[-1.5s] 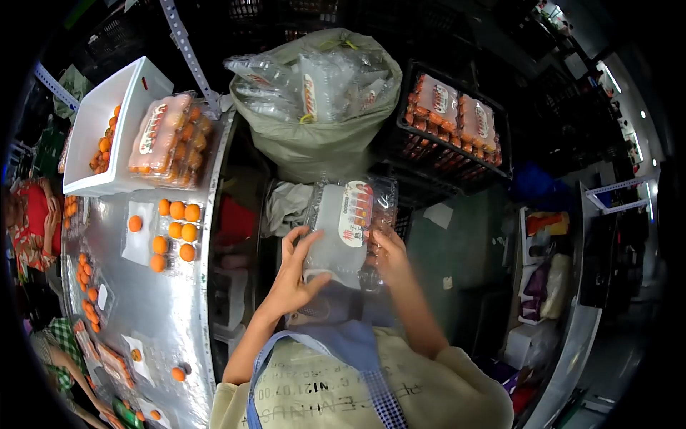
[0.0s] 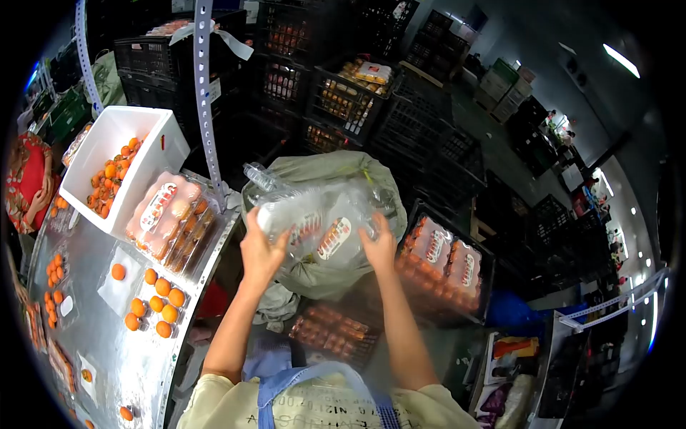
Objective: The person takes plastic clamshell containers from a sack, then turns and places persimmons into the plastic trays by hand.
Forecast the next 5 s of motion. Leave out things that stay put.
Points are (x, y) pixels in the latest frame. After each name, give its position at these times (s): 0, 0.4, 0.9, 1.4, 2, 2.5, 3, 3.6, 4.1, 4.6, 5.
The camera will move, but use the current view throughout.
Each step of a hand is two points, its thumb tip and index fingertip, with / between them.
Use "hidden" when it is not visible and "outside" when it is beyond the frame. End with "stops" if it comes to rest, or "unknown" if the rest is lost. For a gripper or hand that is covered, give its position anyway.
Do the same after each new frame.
empty clear clamshell with printed label: (319, 227) (339, 225) (344, 222) (358, 225) (354, 231) (352, 246) (354, 243) (356, 234) stops
clear ribbed plastic clamshell: (266, 182) (266, 182) (266, 182) (266, 182) (266, 182) (266, 182) (266, 182) (277, 168) (276, 189) (264, 181) (271, 184)
left hand: (286, 232)/(262, 208) (320, 206)/(301, 180) (319, 218)/(301, 194) (327, 218)/(307, 197) (321, 217)/(303, 198) (314, 231)/(298, 215) (329, 206)/(309, 198) (326, 192)/(308, 186) (305, 224)/(298, 208) (240, 192)/(232, 198) (253, 177)/(245, 188)
right hand: (362, 229)/(377, 211) (346, 228)/(363, 208) (333, 223)/(352, 202) (332, 220)/(349, 209) (329, 211)/(328, 205) (328, 216)/(325, 217) (333, 206)/(338, 204) (438, 278)/(449, 272) (409, 319)/(412, 310) (357, 340)/(355, 338) (360, 336)/(355, 333)

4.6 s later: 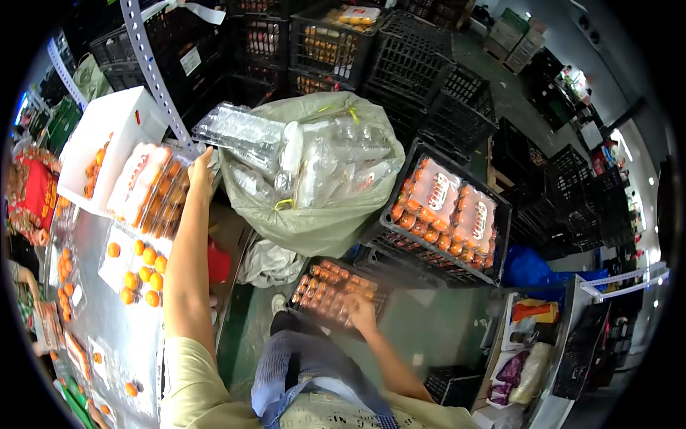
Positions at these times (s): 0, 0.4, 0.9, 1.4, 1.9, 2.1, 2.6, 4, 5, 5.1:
clear ribbed plastic clamshell: (240, 133) (245, 135) (285, 100) (347, 75) (303, 83) (289, 88) (279, 86) (303, 134) hidden hidden
green woven sack: (311, 174) (311, 174) (311, 174) (309, 172) (301, 157) (303, 158) (301, 156) (311, 168) (284, 172) (284, 172)
left hand: (210, 147)/(207, 155) (219, 129)/(218, 143) (237, 102)/(243, 97) (262, 122)/(265, 117) (255, 82)/(252, 81) (261, 95)/(261, 85) (273, 78)/(277, 78) (273, 115)/(279, 109) (303, 375)/(304, 373) (309, 382)/(310, 380)
right hand: (349, 300)/(346, 298) (351, 296)/(345, 292) (319, 150)/(337, 138) (364, 125)/(405, 120) (322, 120)/(348, 95) (320, 118)/(323, 89) (299, 89)/(287, 75) (311, 115)/(320, 101) (355, 344)/(355, 340) (354, 336)/(357, 333)

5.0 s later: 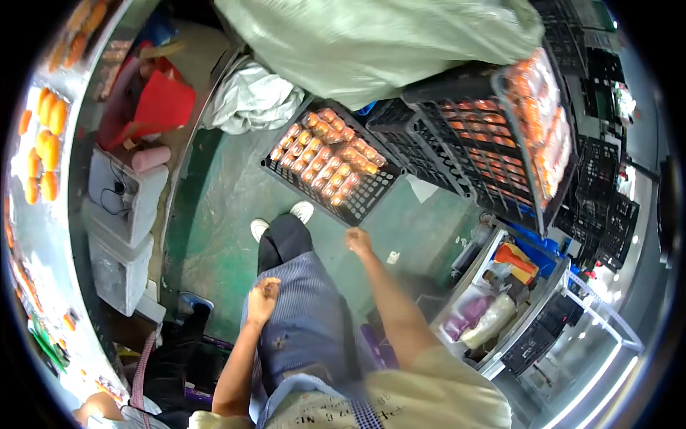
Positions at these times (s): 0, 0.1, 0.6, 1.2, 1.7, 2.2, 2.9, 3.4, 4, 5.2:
labelled clamshell filled with persimmons: (343, 188) (343, 188) (337, 182) (351, 218) (160, 377) (54, 309) (50, 286) (41, 283) (41, 277) (41, 274)
thin white foam sheet: hidden hidden hidden (354, 212) (162, 355) (56, 299) (59, 271) (50, 265) (47, 261) (47, 258)
left hand: (274, 285)/(276, 282) (280, 289)/(282, 287) (301, 279)/(302, 276) (293, 290)/(288, 281) (152, 400)/(140, 372) (67, 336)/(67, 320) (72, 324)/(71, 308) (70, 315)/(76, 307) (74, 316)/(75, 310) (75, 306)/(78, 303)
right hand: (345, 237)/(345, 231) (343, 224)/(347, 220) (334, 190)/(350, 195) (361, 233)/(367, 220) (203, 405)/(173, 351) (49, 331)/(47, 307) (40, 272)/(46, 260) (68, 325)/(58, 328) (67, 317)/(64, 316) (66, 324)/(59, 317)

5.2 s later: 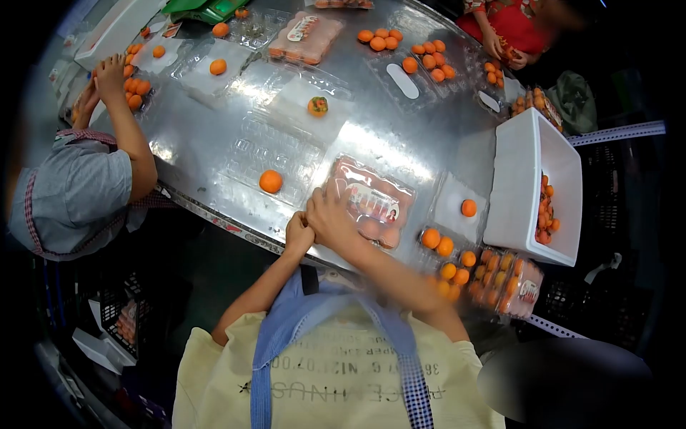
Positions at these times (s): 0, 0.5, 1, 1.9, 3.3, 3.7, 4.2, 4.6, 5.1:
labelled clamshell filled with persimmons: (368, 202) (367, 203) (368, 200) (360, 202) (368, 214) (364, 215) (364, 224) stops
thin white foam sheet: (368, 201) (367, 203) (369, 198) (366, 203) (367, 212) (372, 203) (392, 159) (387, 162) (394, 159)
left hand: (315, 220)/(311, 217) (314, 219)/(309, 219) (312, 219)/(306, 217) (374, 235)/(372, 241) (423, 136)/(410, 139) (386, 141)/(377, 131) (364, 134)/(355, 127) (349, 158)/(345, 148) (381, 171)/(392, 156)
right hand: (311, 216)/(319, 205) (315, 219)/(317, 204) (347, 206)/(348, 184) (390, 257)/(394, 253) (395, 265)/(399, 262) (413, 210)/(414, 201) (423, 167)/(425, 172) (415, 173)/(417, 182) (415, 176)/(417, 185)

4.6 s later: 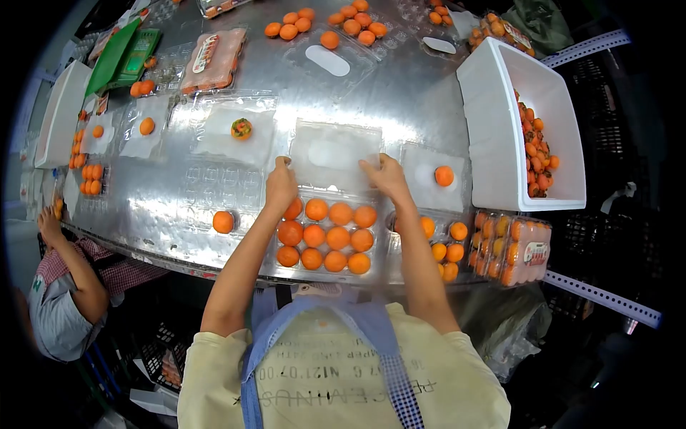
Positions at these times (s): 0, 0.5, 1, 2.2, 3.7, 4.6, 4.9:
light orange persimmon: (359, 263) (359, 263) (359, 263) (358, 268) (340, 158) stops
open clear clamshell with white liner: (232, 166) (232, 166) (232, 166) (232, 166) (232, 166) (213, 196) (210, 197)
large orange persimmon: (223, 221) (223, 221) (223, 221) (223, 221) (223, 221) (219, 246) (220, 246)
left hand: (290, 169)/(285, 159) (318, 178)/(324, 158) (312, 175)/(323, 164) (311, 175)/(319, 161) (206, 240)/(200, 223) (218, 254)/(202, 238) (182, 221)/(173, 211)
right hand: (364, 162)/(372, 168) (366, 164)/(373, 172) (397, 198)/(399, 191) (354, 275)/(370, 260) (350, 234)/(347, 228) (330, 247)/(327, 242) (320, 250)/(316, 246)

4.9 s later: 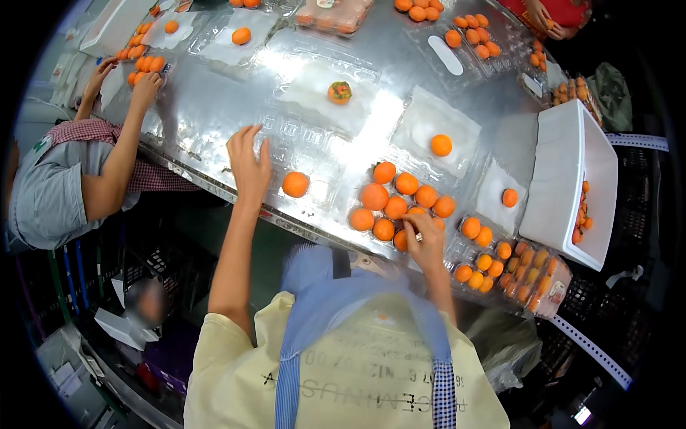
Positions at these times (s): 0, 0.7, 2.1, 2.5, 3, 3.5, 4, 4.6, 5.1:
large orange persimmon: (295, 184) (295, 184) (295, 184) (298, 188) (300, 190) (325, 204) (316, 204) (329, 203) (315, 198)
left hand: (266, 141)/(260, 127) (305, 94)/(302, 74) (258, 137)/(260, 123) (254, 161)/(257, 144) (272, 179)/(281, 167) (275, 177)/(283, 167) (276, 178)/(284, 167) (276, 178)/(284, 168) (293, 205)/(292, 180)
right hand: (410, 223)/(408, 218) (403, 214)/(402, 208) (334, 224)/(332, 218) (292, 201)/(303, 177) (294, 199)/(306, 173) (347, 189)/(316, 184) (336, 192)/(308, 179) (357, 195)/(308, 192) (325, 195)/(314, 185)

